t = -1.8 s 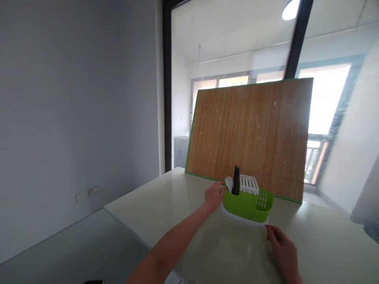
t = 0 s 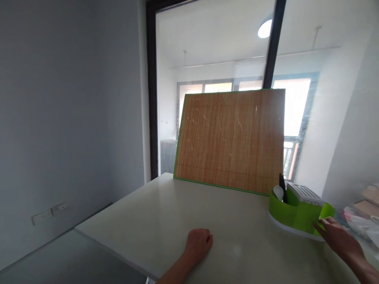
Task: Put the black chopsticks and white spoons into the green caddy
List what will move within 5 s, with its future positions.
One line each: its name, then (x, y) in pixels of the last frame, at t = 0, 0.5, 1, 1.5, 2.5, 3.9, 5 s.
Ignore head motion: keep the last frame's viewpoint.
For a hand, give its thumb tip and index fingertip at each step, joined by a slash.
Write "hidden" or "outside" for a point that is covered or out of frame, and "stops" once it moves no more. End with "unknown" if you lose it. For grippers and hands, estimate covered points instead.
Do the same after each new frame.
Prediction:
green utensil caddy: (299, 214) (303, 214) (303, 214) (303, 214) (302, 214) (240, 217) (242, 218)
bunch of white spoons: (278, 192) (278, 192) (278, 192) (278, 192) (278, 192) (278, 192) (230, 198)
left hand: (210, 235)/(208, 241) (210, 235)/(207, 241) (210, 234)/(207, 241) (210, 234)/(207, 240) (210, 234)/(207, 240) (211, 237)/(208, 242) (230, 195)/(224, 190)
right hand: (316, 224)/(316, 224) (307, 232)/(309, 234) (276, 243)/(281, 251) (276, 243)/(280, 251) (320, 221)/(322, 216) (250, 230)/(253, 222) (257, 234)/(255, 227)

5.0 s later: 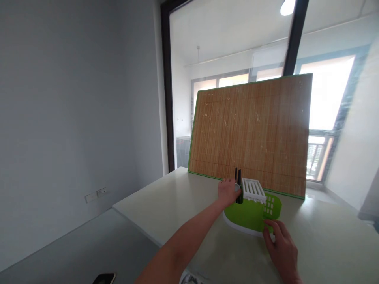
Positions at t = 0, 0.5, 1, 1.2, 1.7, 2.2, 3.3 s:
bunch of white spoons: (236, 189) (230, 184) hidden hidden hidden (164, 205) (164, 205)
left hand: (241, 189)/(235, 184) (232, 170)/(228, 168) (187, 191)/(186, 186) (182, 195)/(181, 192) (179, 198)/(177, 194) (208, 176)/(203, 173) (243, 185)/(240, 188)

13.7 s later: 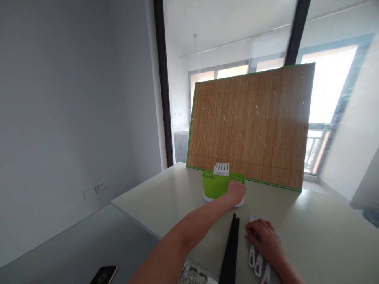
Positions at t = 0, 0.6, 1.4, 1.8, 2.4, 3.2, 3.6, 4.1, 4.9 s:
green utensil caddy: (221, 185) (244, 193) (246, 196) stops
pair of black chopsticks: hidden hidden (224, 251) (197, 227) (210, 195) (212, 192) (227, 164) (235, 173) (235, 175)
left hand: (240, 193)/(240, 192) (265, 207)/(266, 203) (228, 240)/(224, 232) (202, 222)/(204, 221) (213, 195)/(214, 193) (215, 193)/(214, 191) (230, 166)/(228, 163) (234, 181)/(234, 175) (235, 179)/(236, 173)

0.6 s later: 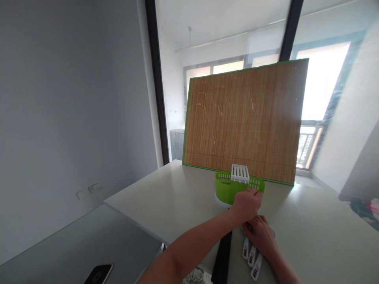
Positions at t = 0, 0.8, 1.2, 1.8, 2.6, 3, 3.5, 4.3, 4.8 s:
pair of black chopsticks: hidden (218, 245) (192, 223) (204, 191) (207, 189) (222, 161) (230, 169) stops
left hand: (258, 201)/(259, 198) (223, 234)/(218, 227) (197, 218)/(199, 217) (207, 191)/(208, 189) (209, 189)/(208, 187) (224, 162)/(222, 160) (229, 177)/(229, 172) (230, 176)/(231, 169) (230, 236)/(224, 228)

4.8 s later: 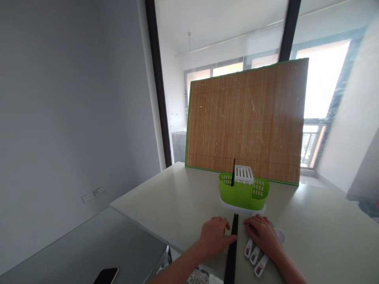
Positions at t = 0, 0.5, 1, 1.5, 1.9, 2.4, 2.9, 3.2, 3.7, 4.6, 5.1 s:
pair of black chopsticks: hidden (224, 249) (222, 249) (215, 243) (196, 222) (196, 222) (213, 195) (218, 205) (217, 177) (230, 173) (229, 173)
left hand: (236, 238)/(228, 230) (228, 246)/(225, 234) (226, 243)/(225, 234) (216, 235)/(215, 227) (199, 221)/(202, 221) (199, 223)/(202, 223) (214, 198)/(216, 196) (220, 206)/(220, 205) (219, 174)/(220, 172) (230, 173)/(229, 171) (241, 267)/(230, 241)
right hand: (248, 226)/(244, 226) (245, 229)/(238, 224) (245, 230)/(238, 224) (246, 228)/(241, 224) (247, 228)/(242, 226) (247, 229)/(242, 224) (235, 224)/(232, 214) (218, 216)/(218, 216) (231, 213)/(228, 209) (247, 227)/(243, 222) (246, 226)/(242, 222)

